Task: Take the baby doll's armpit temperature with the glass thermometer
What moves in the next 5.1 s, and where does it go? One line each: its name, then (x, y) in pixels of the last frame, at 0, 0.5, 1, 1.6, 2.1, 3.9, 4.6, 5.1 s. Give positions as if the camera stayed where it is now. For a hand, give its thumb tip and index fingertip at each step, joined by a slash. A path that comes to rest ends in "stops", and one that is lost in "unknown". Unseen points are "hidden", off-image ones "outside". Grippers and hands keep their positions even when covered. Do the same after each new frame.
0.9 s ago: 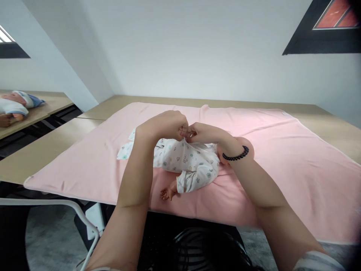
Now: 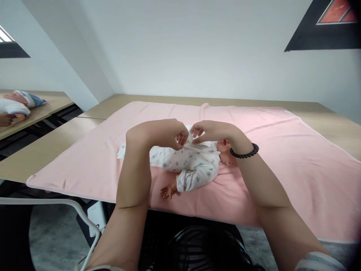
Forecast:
left hand: (179, 148)/(181, 149) (181, 170)/(189, 164) (184, 149)/(186, 138) (179, 141)/(181, 139) (166, 111)/(167, 102) (198, 144)/(197, 141) (197, 137)/(195, 132) (194, 123)/(191, 129)
right hand: (195, 143)/(193, 139) (206, 110)/(203, 105) (211, 140)/(204, 141) (205, 141)/(199, 138) (209, 132)/(204, 127) (214, 128)/(209, 131) (217, 139)/(211, 137) (221, 132)/(216, 130)

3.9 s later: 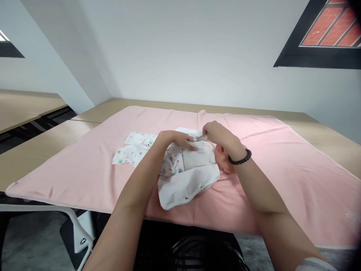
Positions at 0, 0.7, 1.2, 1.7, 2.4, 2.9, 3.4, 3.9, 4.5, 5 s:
left hand: (197, 150)/(195, 147) (196, 143)/(194, 138) (192, 129)/(189, 135) (188, 129)/(185, 131) (181, 130)/(180, 124) (174, 135)/(177, 135) (185, 149)/(184, 141) (172, 146)/(170, 147) (177, 146)/(171, 146) (179, 150)/(175, 148)
right hand: (212, 134)/(207, 137) (215, 145)/(209, 143) (218, 138)/(213, 137) (214, 142)/(210, 136) (203, 138)/(203, 131) (204, 140)/(200, 124) (205, 140)/(200, 137) (205, 142)/(204, 143) (192, 194)/(186, 196) (179, 162)/(187, 168)

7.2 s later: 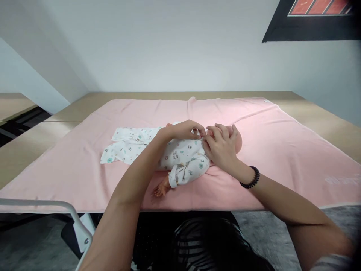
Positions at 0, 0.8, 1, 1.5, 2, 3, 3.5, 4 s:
left hand: (200, 138)/(205, 140) (197, 141)/(201, 141) (196, 142)/(200, 143) (197, 141)/(199, 142) (198, 142)/(200, 141) (197, 143)/(200, 142) (198, 143)/(200, 141) (196, 143)/(197, 142)

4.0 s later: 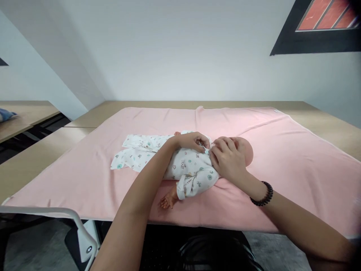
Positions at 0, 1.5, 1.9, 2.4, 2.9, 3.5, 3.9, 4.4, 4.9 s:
left hand: (205, 153)/(206, 151) (189, 152)/(196, 153) (193, 154)/(196, 153) (196, 156)/(196, 154) (206, 153)/(200, 150) (210, 149)/(209, 150) (212, 151)/(211, 150) (196, 149)/(194, 148) (198, 133)/(201, 133)
right hand: (213, 151)/(214, 152) (200, 168)/(194, 162) (200, 168)/(194, 160) (201, 168)/(195, 158) (212, 156)/(207, 147) (214, 150)/(213, 152) (216, 147)/(217, 147) (220, 145)/(222, 145) (226, 121)/(218, 125)

